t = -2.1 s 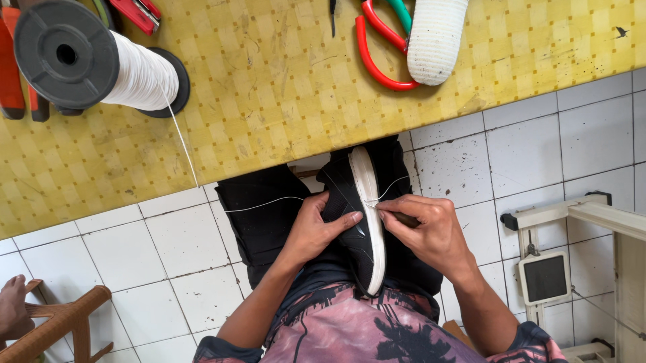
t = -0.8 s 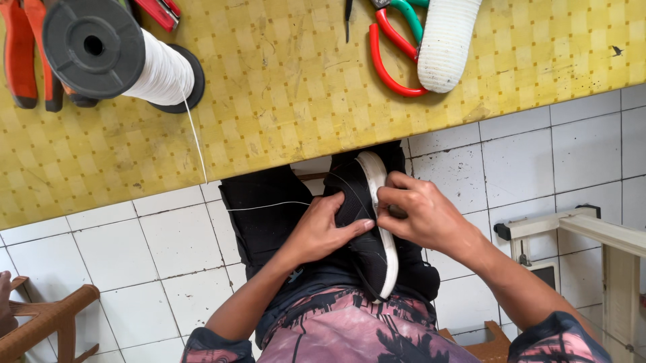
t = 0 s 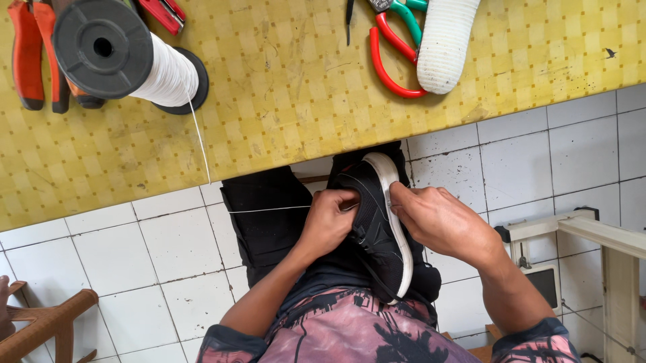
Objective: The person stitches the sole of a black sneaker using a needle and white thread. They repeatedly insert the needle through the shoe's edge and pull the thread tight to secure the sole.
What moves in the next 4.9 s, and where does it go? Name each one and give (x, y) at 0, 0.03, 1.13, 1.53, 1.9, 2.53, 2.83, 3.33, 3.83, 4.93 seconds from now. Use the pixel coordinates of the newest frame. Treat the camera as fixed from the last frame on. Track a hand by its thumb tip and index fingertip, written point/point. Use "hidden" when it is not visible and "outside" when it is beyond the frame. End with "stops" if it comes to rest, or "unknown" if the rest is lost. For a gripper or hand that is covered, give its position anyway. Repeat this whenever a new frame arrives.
stitching awl with dark handle: hidden hidden (424, 242) (467, 221) (454, 217) (431, 210) (450, 243) (452, 205) hidden (408, 226)
white thread strand: (278, 209) (278, 209) (279, 207) (277, 201) (279, 202) (277, 204) (273, 203) (275, 202) (321, 194) (281, 211)
left hand: (363, 208)/(364, 217) (364, 209)/(363, 221) (362, 215)/(349, 230) (352, 211)/(338, 227) (358, 214)/(343, 230) (360, 208)/(344, 226) (353, 207)/(343, 223) (343, 203)/(342, 219) (305, 200)/(314, 199) (380, 218)/(373, 229)
right hand: (406, 215)/(398, 217) (407, 216)/(399, 218) (426, 226)/(418, 239) (491, 197)/(482, 204) (411, 200)/(406, 183) (406, 201)/(412, 193) (433, 259)/(436, 263) (443, 202)/(438, 178) (384, 229)/(417, 239) (386, 229)/(396, 228)

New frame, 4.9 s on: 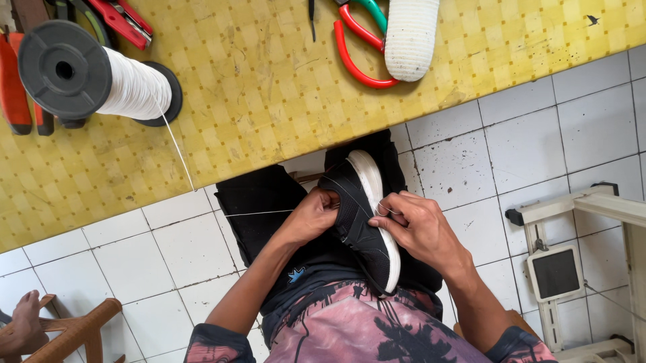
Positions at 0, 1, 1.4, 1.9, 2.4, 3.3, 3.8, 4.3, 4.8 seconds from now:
black sneaker with white sole: (365, 222) (352, 220) (350, 218) (351, 219) (354, 219) (362, 218) (372, 220) stops
stitching awl with dark handle: (397, 219) (401, 223) (394, 217) (392, 216) (386, 212) (387, 208) (395, 214) (403, 220) (412, 226)
left hand: (366, 213)/(359, 224) (353, 220)/(347, 217) (352, 216)/(346, 214) (352, 218)/(347, 215) (356, 216)/(354, 213) (322, 212)/(326, 215) (361, 207)/(354, 221) (356, 203)/(362, 211) (366, 213)/(366, 210)
right hand: (375, 224)/(385, 222) (382, 226)/(373, 214) (377, 216)/(369, 213) (376, 215)/(369, 213) (375, 214)/(377, 217) (383, 211)/(388, 214) (396, 211)/(386, 211) (398, 207)/(414, 210) (406, 219)/(401, 231)

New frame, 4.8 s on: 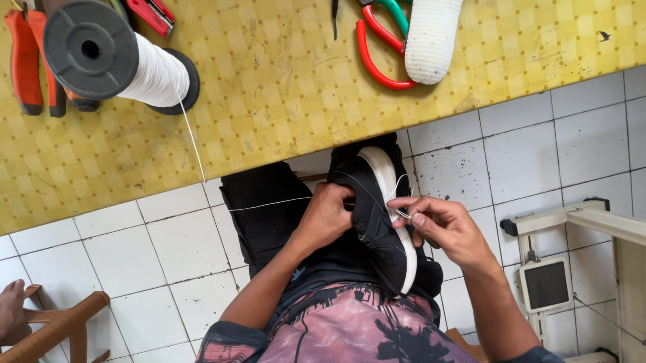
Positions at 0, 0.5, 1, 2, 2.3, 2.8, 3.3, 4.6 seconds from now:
black sneaker with white sole: (384, 220) (387, 218) (386, 218) (381, 217) (377, 219) (376, 218) (374, 221) (361, 221)
stitching awl with dark handle: (420, 228) (424, 222) (425, 224) (420, 199) (447, 227) (432, 230) (414, 233) hidden
left hand: (374, 213)/(373, 210) (374, 213)/(373, 205) (376, 213)/(375, 206) (362, 213)/(361, 206) (362, 212)/(359, 210) (359, 213)/(344, 221) (305, 209)/(315, 214) (336, 209)/(332, 203)
right hand: (414, 221)/(409, 232) (420, 194)/(413, 201) (417, 199)/(410, 210) (400, 188)/(396, 187) (443, 244)/(434, 249) (424, 206)/(421, 184) (382, 237)/(405, 245) (424, 198)/(420, 186)

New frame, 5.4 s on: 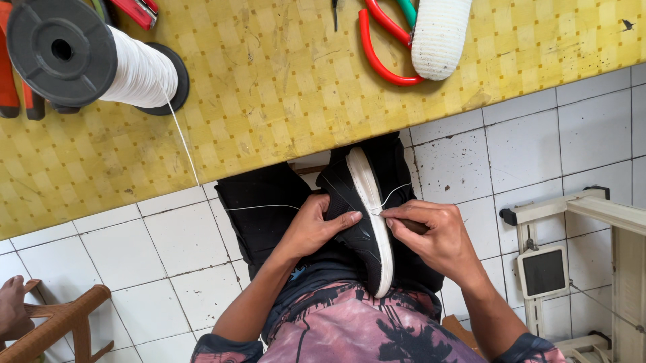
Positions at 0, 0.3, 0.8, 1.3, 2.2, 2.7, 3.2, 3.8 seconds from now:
black sneaker with white sole: (363, 222) (364, 223) (365, 222) (374, 221) (384, 222) (385, 225) stops
stitching awl with dark handle: (409, 224) (409, 225) (392, 215) (407, 208) hidden hidden hidden hidden
left hand: (364, 217)/(359, 220) (365, 219)/(361, 221) (370, 212)/(356, 223) (343, 207)/(345, 215) (369, 205)/(374, 210) (372, 206)/(371, 216) (376, 213)/(375, 214) (367, 209)/(370, 217)
right hand: (392, 224)/(382, 219) (392, 224)/(384, 221) (383, 221)/(384, 221) (396, 216)/(396, 217) (407, 219)/(390, 213) (411, 220)/(391, 216) (405, 225)/(384, 217) (404, 225)/(385, 213)

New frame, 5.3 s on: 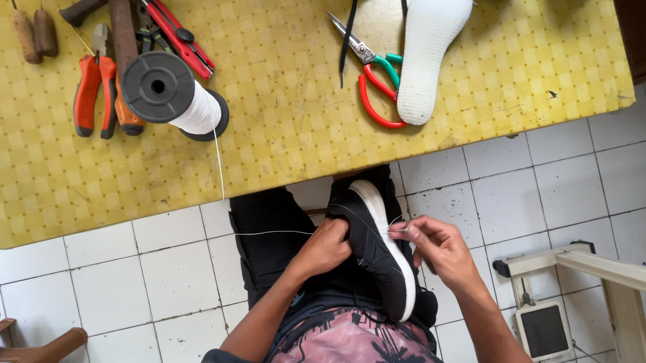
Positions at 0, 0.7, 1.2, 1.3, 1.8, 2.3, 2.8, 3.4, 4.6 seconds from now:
black sneaker with white sole: (380, 249) (379, 246) (377, 248) (374, 247) (372, 248) (369, 253) (373, 254) (371, 254) (367, 241)
stitching awl with dark handle: (424, 252) (412, 237) (430, 257) (436, 246) (432, 232) (408, 253) (405, 254) (402, 256) (409, 250)
white thread strand: (277, 232) (274, 230) (274, 229) (274, 229) (277, 227) (296, 234) (274, 233) (275, 235) (277, 228)
left hand: (356, 240)/(353, 250) (362, 242)/(358, 245) (361, 243)/(359, 246) (358, 241)/(356, 245) (365, 237)/(361, 239) (289, 232)/(292, 239) (362, 252)/(371, 245) (361, 253)/(364, 248) (370, 247)/(365, 245)
right hand: (409, 234)/(403, 245) (395, 230)/(388, 224) (418, 268)/(420, 276) (435, 256)/(433, 263) (422, 227)/(413, 209) (382, 256)/(408, 267) (379, 276)/(385, 234) (376, 267)/(394, 263) (402, 251)/(387, 243)

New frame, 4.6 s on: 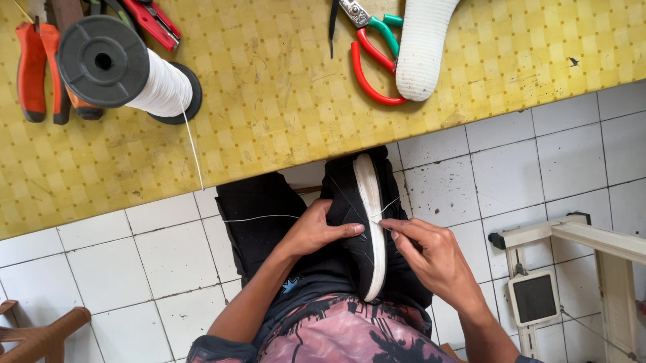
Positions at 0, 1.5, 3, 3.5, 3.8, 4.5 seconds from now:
black sneaker with white sole: (361, 227) (358, 227) (379, 231) (380, 229) (374, 230) (376, 224)
stitching awl with dark handle: (406, 238) (381, 223) hidden hidden (423, 216) (427, 234)
left hand: (364, 234)/(359, 231) (364, 234)/(361, 229) (373, 234)/(373, 236) (368, 233)/(371, 231) (366, 226)/(368, 226) (368, 220)/(362, 220)
right hand: (398, 239)/(382, 229) (380, 232)/(376, 230) (401, 229)/(403, 233) (399, 225)/(415, 235) (423, 222)/(418, 229) (416, 209)/(409, 221)

